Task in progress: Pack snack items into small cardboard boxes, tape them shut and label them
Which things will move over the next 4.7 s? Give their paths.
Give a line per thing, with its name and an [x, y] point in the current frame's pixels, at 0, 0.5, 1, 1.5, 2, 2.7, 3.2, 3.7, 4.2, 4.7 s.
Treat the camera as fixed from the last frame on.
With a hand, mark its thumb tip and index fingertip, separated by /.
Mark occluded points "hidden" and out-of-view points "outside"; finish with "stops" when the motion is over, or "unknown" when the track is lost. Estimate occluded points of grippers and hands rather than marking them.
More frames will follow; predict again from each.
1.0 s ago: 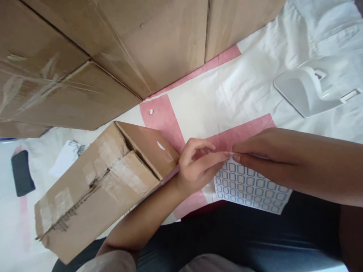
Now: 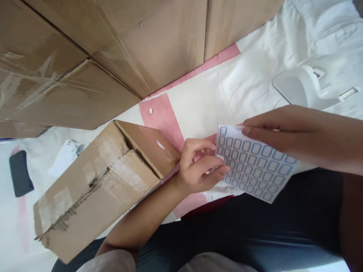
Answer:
sheet of blue-bordered labels: [252, 163] [234, 141] [242, 137] stops
worn taped cardboard box: [104, 186] [104, 186] [104, 186] [108, 185] [109, 189] [110, 195] [112, 192] [115, 191] [117, 191] [122, 174]
left hand: [229, 170]/[221, 164] [213, 166]/[217, 151] [228, 205]/[228, 189] [155, 185]/[156, 140] [160, 188]/[163, 146] [166, 209]/[181, 166] [169, 210]/[177, 161] [168, 206]/[178, 161] [170, 201]/[174, 159] [174, 201]/[179, 163]
right hand: [238, 131]/[269, 144] [225, 146]/[217, 150] [243, 108]/[242, 117] [190, 172]/[195, 172] [182, 167]/[180, 171] [183, 173]/[180, 176] [186, 175]/[179, 179] [183, 173]/[180, 175] [182, 172]/[178, 174] [172, 178]/[187, 159]

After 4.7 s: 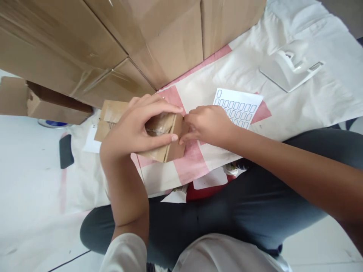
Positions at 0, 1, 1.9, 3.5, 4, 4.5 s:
sheet of blue-bordered labels: [237, 110] [237, 110] [223, 121] [219, 106] stops
worn taped cardboard box: [143, 131] hidden outside stops
small cardboard box with tabbed flaps: [48, 102] [48, 102] [48, 102] outside [47, 156] [140, 164]
green snack pack: hidden hidden hidden [15, 170] [37, 158] [73, 138]
left hand: [179, 137]/[182, 114] [142, 145]/[143, 140] [217, 93]/[220, 85] [6, 177]/[20, 167] unknown

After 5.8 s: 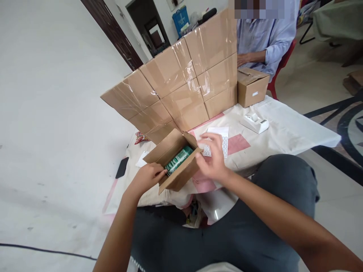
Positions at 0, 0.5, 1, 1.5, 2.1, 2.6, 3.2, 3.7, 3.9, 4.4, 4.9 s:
left hand: [167, 171]/[163, 178] [160, 172]/[163, 172] [158, 165]/[140, 153] [178, 174]/[176, 160] [180, 173]/[179, 155] [179, 174]/[178, 156] [175, 174]/[177, 156] stops
right hand: [198, 153]/[196, 145] [191, 152]/[186, 137] [186, 165]/[182, 147] [189, 154]/[190, 140] [264, 108]/[262, 118] [254, 107]/[258, 112] [260, 106]/[258, 113] [260, 105]/[260, 111] [260, 107]/[261, 112] [260, 112]/[260, 112] [267, 110]/[267, 111]

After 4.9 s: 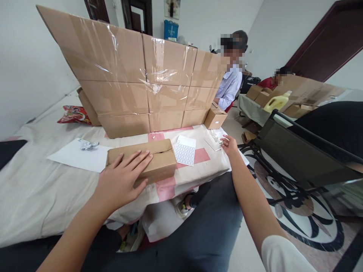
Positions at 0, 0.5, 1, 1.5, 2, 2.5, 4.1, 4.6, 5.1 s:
right hand: [225, 135]/[224, 136] [225, 134]/[224, 138] [221, 139]/[221, 142] [221, 144]/[221, 147] [222, 141]/[220, 144] [219, 141]/[223, 144] [222, 142]/[220, 143] [221, 142]/[220, 143] unknown

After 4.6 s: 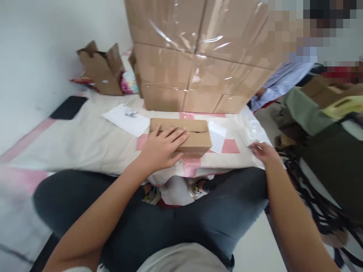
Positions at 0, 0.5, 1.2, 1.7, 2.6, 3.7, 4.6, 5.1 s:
strip of clear tape: hidden hidden [193, 159] [184, 158] [183, 132] [160, 128] [160, 125] [157, 126]
left hand: [181, 152]/[189, 134] [179, 151]/[188, 134] [197, 160]/[195, 152] [182, 154]/[183, 156] [150, 122]/[150, 121] [152, 127]/[135, 121] [155, 123]/[153, 96] [154, 117]/[159, 102]

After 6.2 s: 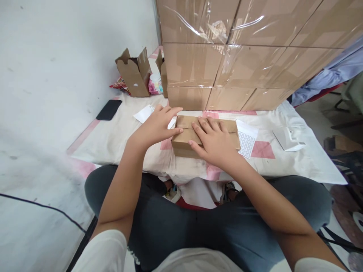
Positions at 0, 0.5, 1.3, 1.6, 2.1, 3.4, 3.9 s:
sheet of blue-bordered labels: [247, 139] [247, 139] [247, 139] [243, 141] [273, 145] [318, 162] [306, 162]
small cardboard box with tabbed flaps: [205, 137] [205, 136] [216, 136] [214, 136] [229, 133] stops
left hand: [181, 129]/[184, 110] [185, 124]/[182, 119] [208, 134]/[205, 116] [220, 149]/[226, 129] [262, 137]/[258, 130] [277, 131]/[271, 130] [272, 130]/[268, 132]
right hand: [190, 141]/[194, 124] [189, 141]/[193, 125] [248, 130]/[251, 122] [237, 134]/[246, 124] [256, 134]/[251, 130] [292, 133]/[283, 141] [280, 132]/[277, 140]

